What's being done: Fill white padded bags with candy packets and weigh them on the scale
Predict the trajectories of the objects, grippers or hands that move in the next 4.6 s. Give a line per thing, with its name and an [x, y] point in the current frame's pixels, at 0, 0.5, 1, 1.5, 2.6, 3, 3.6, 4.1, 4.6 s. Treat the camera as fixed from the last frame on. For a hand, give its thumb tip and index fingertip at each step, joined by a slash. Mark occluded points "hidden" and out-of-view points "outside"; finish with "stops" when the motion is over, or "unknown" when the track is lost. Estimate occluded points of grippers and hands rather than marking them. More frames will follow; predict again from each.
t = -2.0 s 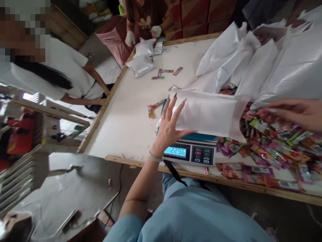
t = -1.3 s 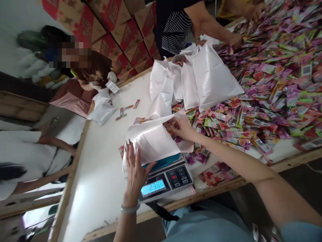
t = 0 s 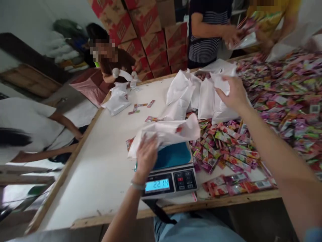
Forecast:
white padded bag: [165, 133] [87, 128] [59, 135] stops
white padded bag: [225, 94] [207, 82] [176, 144] [181, 132] [166, 143] [170, 144] [170, 144] [159, 129] [113, 149]
handful of colorful candy packets: hidden hidden hidden hidden [188, 132] [213, 118] hidden hidden hidden
left hand: [156, 145]/[158, 144] [84, 142]/[86, 136] [116, 164]/[109, 153] [167, 167]/[159, 148] [155, 164]/[136, 143] [139, 165]/[118, 146] [130, 165]/[110, 153] [140, 151]/[146, 147] [116, 156]/[117, 148]
right hand: [212, 91]/[216, 83] [200, 62]/[209, 65] [196, 123]/[198, 127] unknown

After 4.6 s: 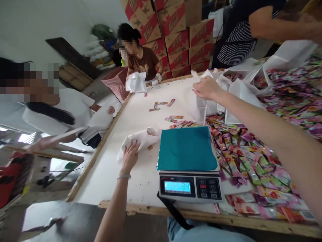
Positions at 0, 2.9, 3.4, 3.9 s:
white padded bag: [138, 142] [138, 105] stops
white padded bag: [200, 102] [208, 152] [209, 151] [199, 139]
left hand: [140, 149]/[142, 141] [181, 159]/[171, 132] [183, 159]/[174, 133] [193, 151]/[201, 141]

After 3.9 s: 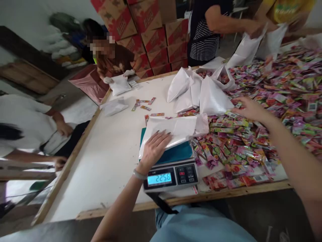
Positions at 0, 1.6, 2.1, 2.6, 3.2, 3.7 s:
white padded bag: [172, 132] hidden [114, 139] stops
white padded bag: [217, 75] [217, 75] [238, 67] [171, 132] stops
right hand: [230, 111]/[231, 105] [216, 82]/[219, 77] [204, 35]/[216, 35] [182, 123]/[184, 124] [196, 120]/[195, 116] [193, 129]/[193, 127]

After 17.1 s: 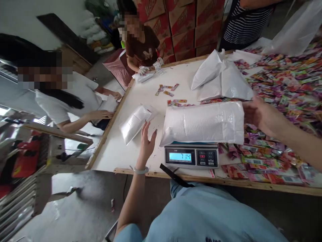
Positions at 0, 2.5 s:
white padded bag: [204, 124] [140, 122]
left hand: [155, 133]/[151, 122] [184, 104]/[185, 95]
right hand: [246, 97]/[240, 109] [245, 121]/[242, 115]

